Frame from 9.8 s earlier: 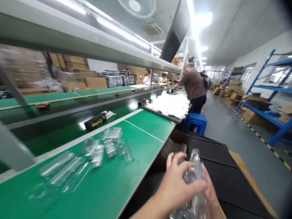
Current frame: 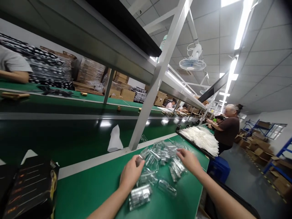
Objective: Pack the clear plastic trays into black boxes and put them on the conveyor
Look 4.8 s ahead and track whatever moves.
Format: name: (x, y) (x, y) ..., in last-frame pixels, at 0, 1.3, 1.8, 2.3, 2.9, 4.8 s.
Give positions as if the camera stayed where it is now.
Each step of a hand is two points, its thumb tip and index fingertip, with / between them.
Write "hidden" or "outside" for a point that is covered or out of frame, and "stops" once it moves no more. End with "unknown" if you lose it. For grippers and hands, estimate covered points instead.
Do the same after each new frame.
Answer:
bunch of clear plastic trays: (160, 161) (170, 161) stops
product in white sleeve: (115, 139) hidden hidden hidden (138, 199) outside
clear plastic tray: hidden hidden hidden (149, 175) (141, 209) outside
black box with gold print: (36, 186) (36, 186) (36, 186) (36, 186) (36, 186) outside

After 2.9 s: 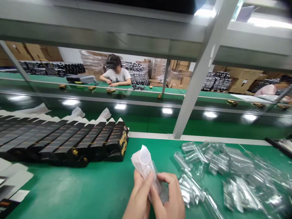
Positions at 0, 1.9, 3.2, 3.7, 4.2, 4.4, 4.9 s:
bunch of clear plastic trays: (224, 170) (224, 170) (222, 162) (215, 159) stops
product in white sleeve: (147, 172) (160, 199) (167, 124) (173, 126) stops
clear plastic tray: (157, 182) (168, 209) hidden hidden hidden hidden hidden
black box with gold print: (118, 140) (128, 193) (160, 122) (164, 125) stops
product in white sleeve: (103, 116) (103, 116) (103, 116) (127, 132) (152, 148) (161, 168) (168, 169)
clear plastic tray: hidden hidden hidden hidden (185, 162) (177, 164) (169, 178)
left hand: (151, 170)/(145, 160) (128, 208)/(126, 186) (160, 128)/(157, 123) unknown
right hand: (155, 184)/(157, 178) (171, 203)/(161, 196) (214, 172)/(197, 164) unknown

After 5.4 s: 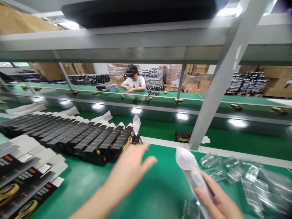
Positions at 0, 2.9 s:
product in white sleeve: (193, 173) (220, 215)
clear plastic tray: (201, 187) (220, 218)
black box with gold print: (121, 143) (171, 206)
left hand: (154, 159)/(149, 146) (168, 196)/(175, 176)
right hand: (197, 188)/(193, 172) outside/(206, 187)

